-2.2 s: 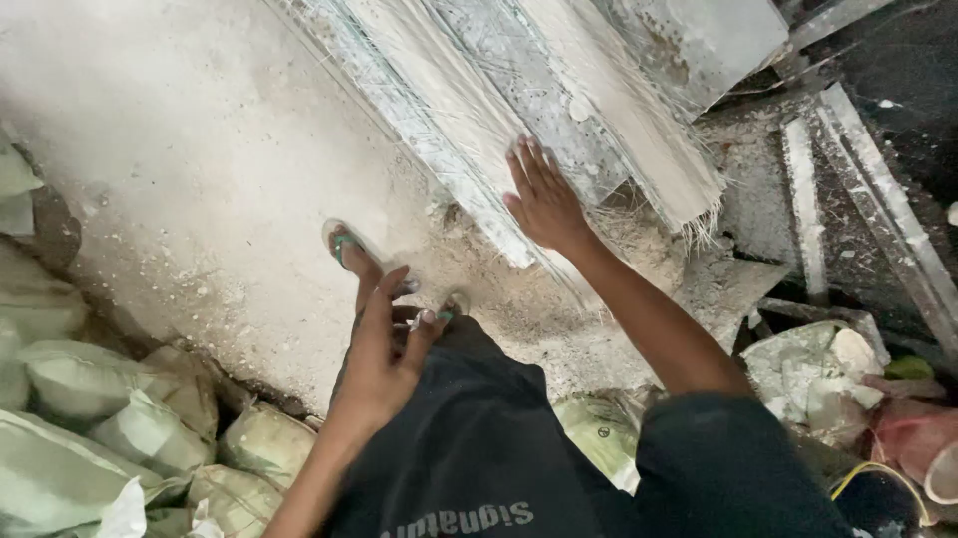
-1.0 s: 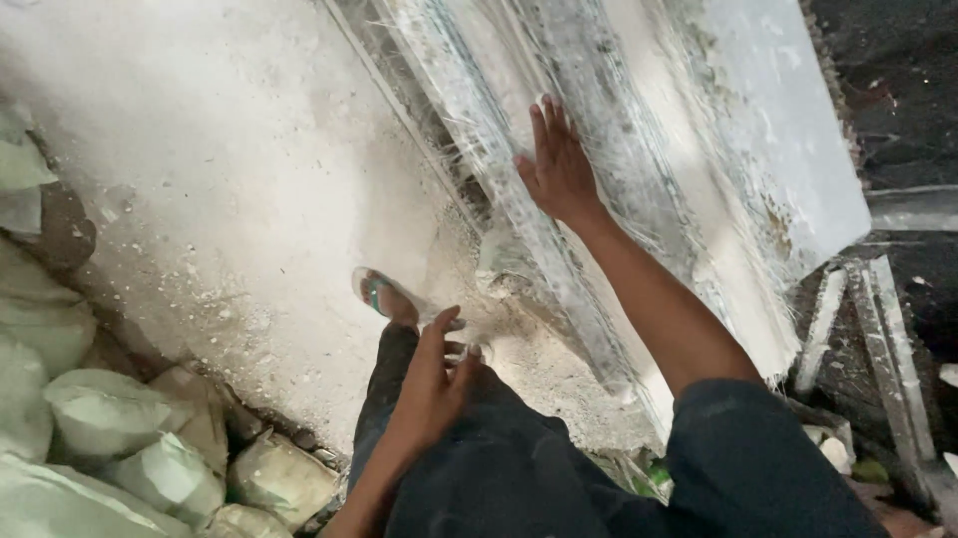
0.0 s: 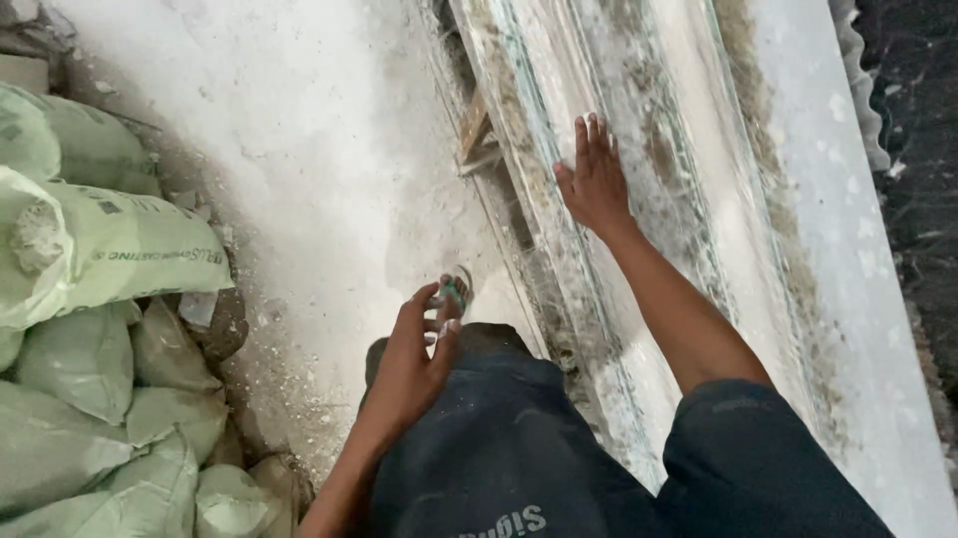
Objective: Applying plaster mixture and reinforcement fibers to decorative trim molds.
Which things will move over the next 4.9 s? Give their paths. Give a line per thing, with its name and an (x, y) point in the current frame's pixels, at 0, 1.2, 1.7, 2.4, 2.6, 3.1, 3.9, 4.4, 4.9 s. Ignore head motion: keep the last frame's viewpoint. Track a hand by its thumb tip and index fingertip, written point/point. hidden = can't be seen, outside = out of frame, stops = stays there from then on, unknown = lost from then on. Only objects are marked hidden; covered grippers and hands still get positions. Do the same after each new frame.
plaster-soaked reinforcement fiber strip: (591, 179) outside outside outside outside outside outside outside outside
left hand: (454, 323)/(434, 281) outside outside outside outside outside outside outside outside
right hand: (558, 166)/(585, 117) outside outside outside outside outside outside outside outside

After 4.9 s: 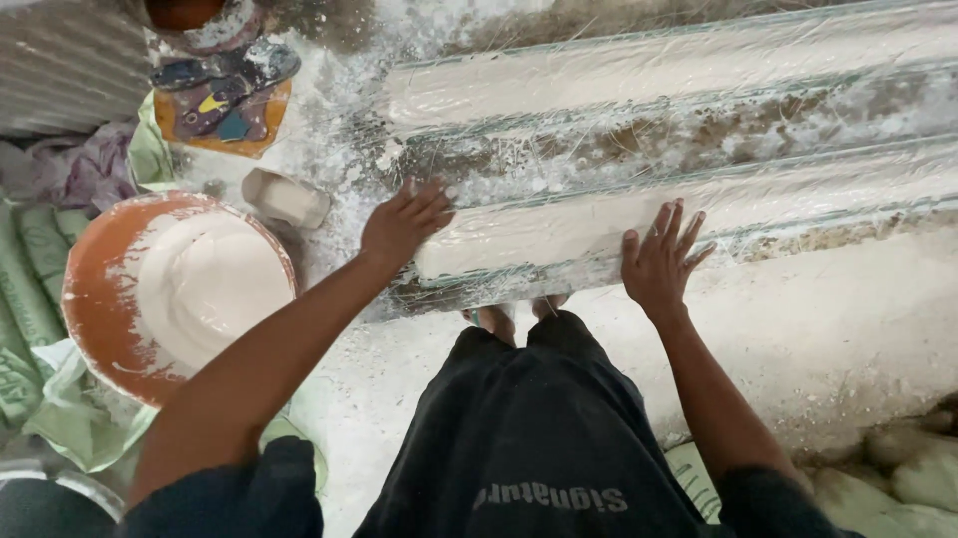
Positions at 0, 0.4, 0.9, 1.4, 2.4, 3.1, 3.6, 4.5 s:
plaster-soaked reinforcement fiber strip: (689, 206) (709, 212) (763, 206) (808, 183) outside outside outside outside
left hand: (413, 229)/(451, 211) (533, 203)/(564, 191) (630, 196)/(653, 187) (750, 163)/(772, 156) outside outside outside outside
right hand: (631, 233)/(667, 207) (646, 234)/(683, 209) (715, 227)/(742, 199) (819, 202)/(846, 173) outside outside outside outside

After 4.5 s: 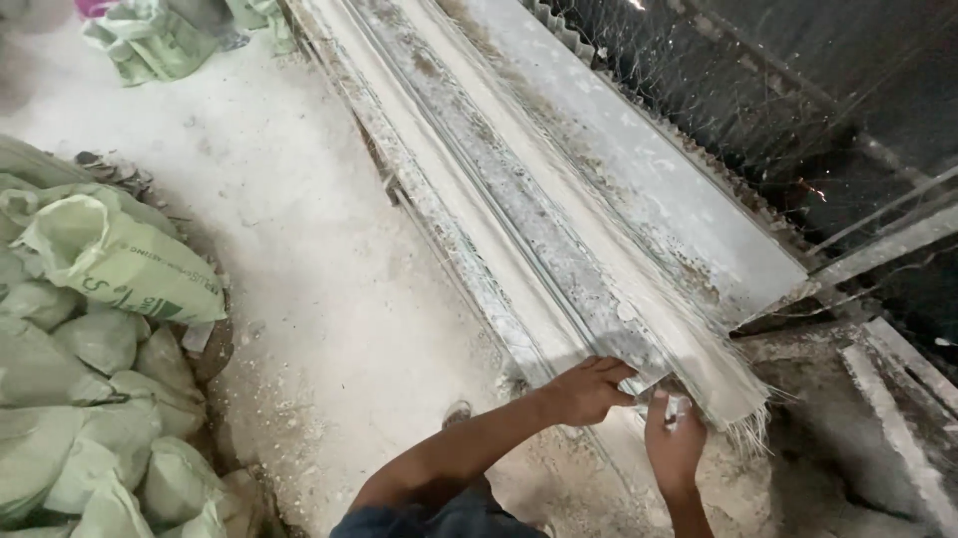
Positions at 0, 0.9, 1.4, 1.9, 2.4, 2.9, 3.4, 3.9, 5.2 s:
plaster-soaked reinforcement fiber strip: (472, 224) (455, 220) (444, 188) (462, 218) (468, 239) (483, 252) (489, 252) (494, 260) (503, 279)
left hand: (602, 405)/(633, 408) (576, 377)/(576, 360) (550, 366)/(555, 342) (575, 357)/(574, 336) (637, 487)/(647, 456) (643, 450)/(640, 443) (610, 424)/(612, 408) (602, 454)/(605, 426) (545, 403)/(541, 383)
right hand: (661, 394)/(661, 399) (622, 439)/(638, 448) (590, 454)/(615, 423) (662, 490)/(687, 477) (664, 459)/(648, 474) (655, 461)/(640, 461) (629, 446)/(636, 427) (618, 454)/(630, 433) (559, 400)/(572, 361)

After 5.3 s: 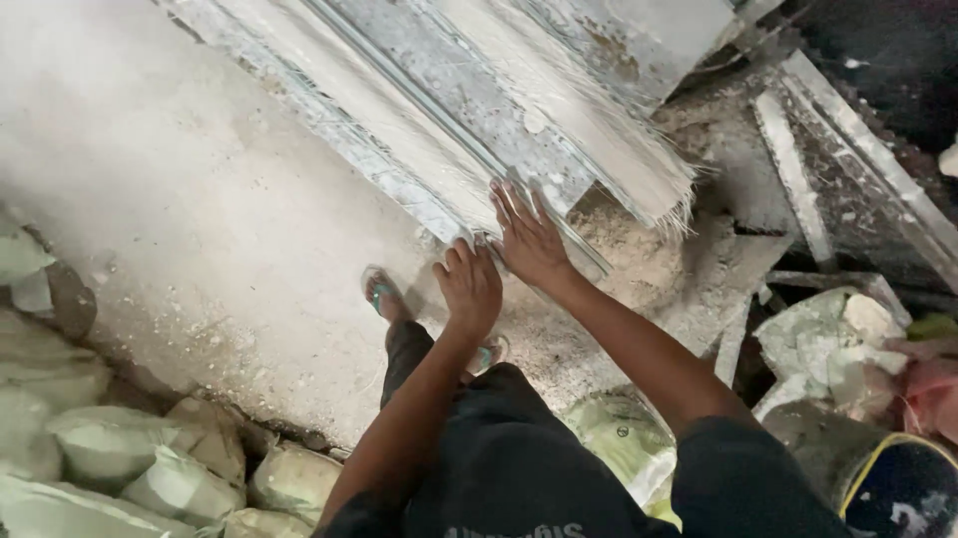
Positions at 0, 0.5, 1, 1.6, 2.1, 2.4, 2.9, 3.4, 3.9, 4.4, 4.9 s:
plaster-soaked reinforcement fiber strip: (397, 127) (315, 49) outside outside outside outside outside outside outside outside outside
left hand: (484, 256)/(475, 249) (361, 143)/(352, 132) (231, 17)/outside outside outside outside outside outside outside outside outside
right hand: (493, 244)/(495, 195) (366, 127)/(362, 74) outside outside outside outside outside outside outside outside outside

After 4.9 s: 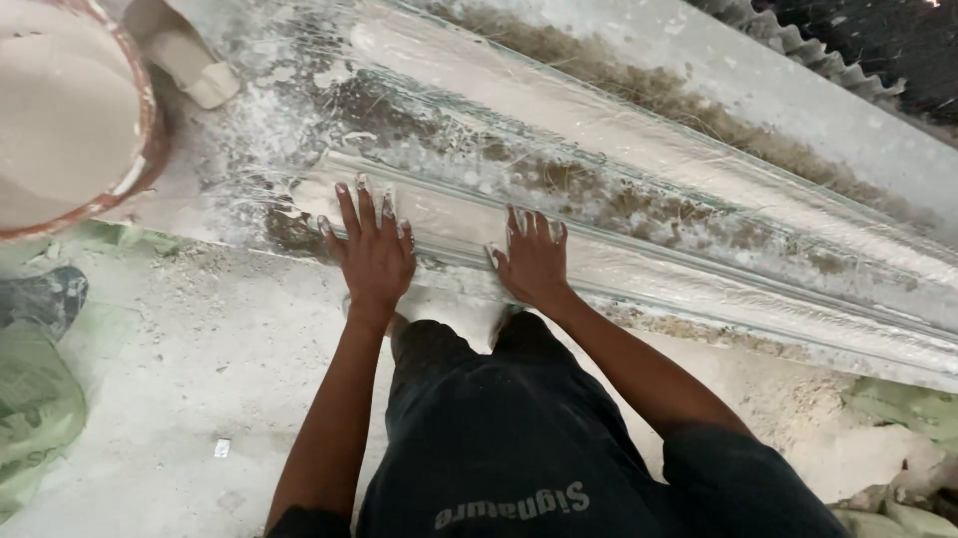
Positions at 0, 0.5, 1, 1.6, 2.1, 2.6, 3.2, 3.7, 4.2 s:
plaster-soaked reinforcement fiber strip: (629, 272) (591, 290) (704, 323) (787, 347) (846, 384) (842, 383) (885, 397) (797, 366) (736, 317)
left hand: (404, 223)/(386, 194) (519, 342)/(504, 337) (670, 436)/(656, 430) (818, 453)/(803, 447) (900, 442)/(882, 440) (940, 451)/(929, 446) (903, 483)/(887, 488) (848, 516)/(832, 526) (726, 495)/(698, 503)
right hand: (495, 254)/(513, 206) (582, 306)/(603, 264) (722, 341)/(738, 308) (837, 370)/(852, 346) (913, 408)/(931, 388) (953, 423)/(954, 402) (900, 413)/(902, 399) (821, 381)/(818, 366) (741, 335)/(741, 317)

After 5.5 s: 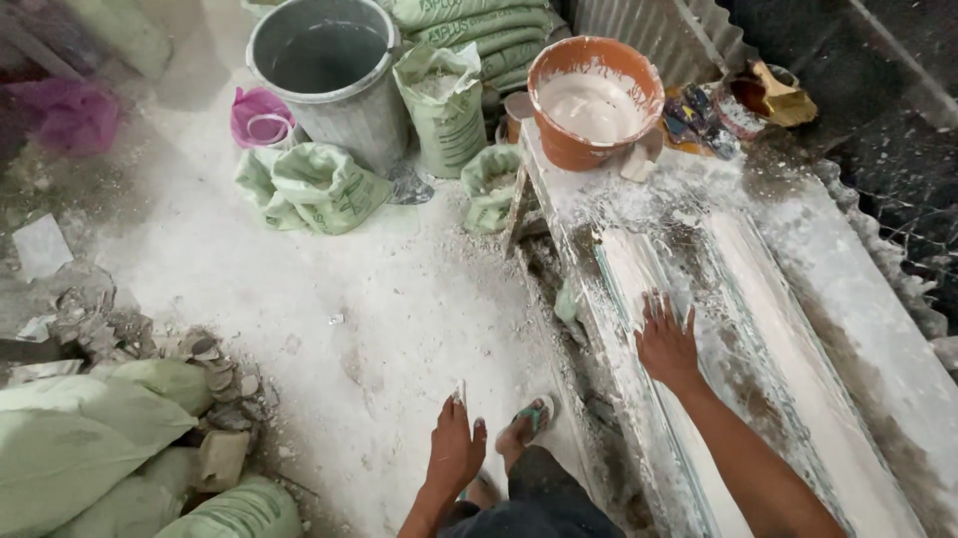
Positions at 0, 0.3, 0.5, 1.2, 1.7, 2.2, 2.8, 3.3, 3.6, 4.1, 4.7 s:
plaster-soaked reinforcement fiber strip: (696, 418) (663, 338) (651, 321) (653, 270) (651, 268) (631, 317) (626, 343) (615, 325) stops
left hand: (481, 424)/(456, 398) (497, 322)/(478, 298) (501, 289)/(483, 271) (541, 170)/(538, 155) (599, 127)/(600, 136) (592, 170)/(597, 168) (559, 135)/(561, 136) (592, 152)/(593, 153) (558, 163)/(569, 155) (565, 158)/(576, 146) (640, 132)/(651, 135)
right hand: (636, 333)/(647, 295) (606, 242)/(618, 207) (596, 219)/(607, 186) (632, 150)/(633, 143) (636, 142)/(637, 136) (625, 244)/(624, 250) (600, 239)/(602, 246) (604, 205)/(609, 204) (584, 259)/(598, 251) (566, 267)/(598, 247) (707, 257)/(688, 267)

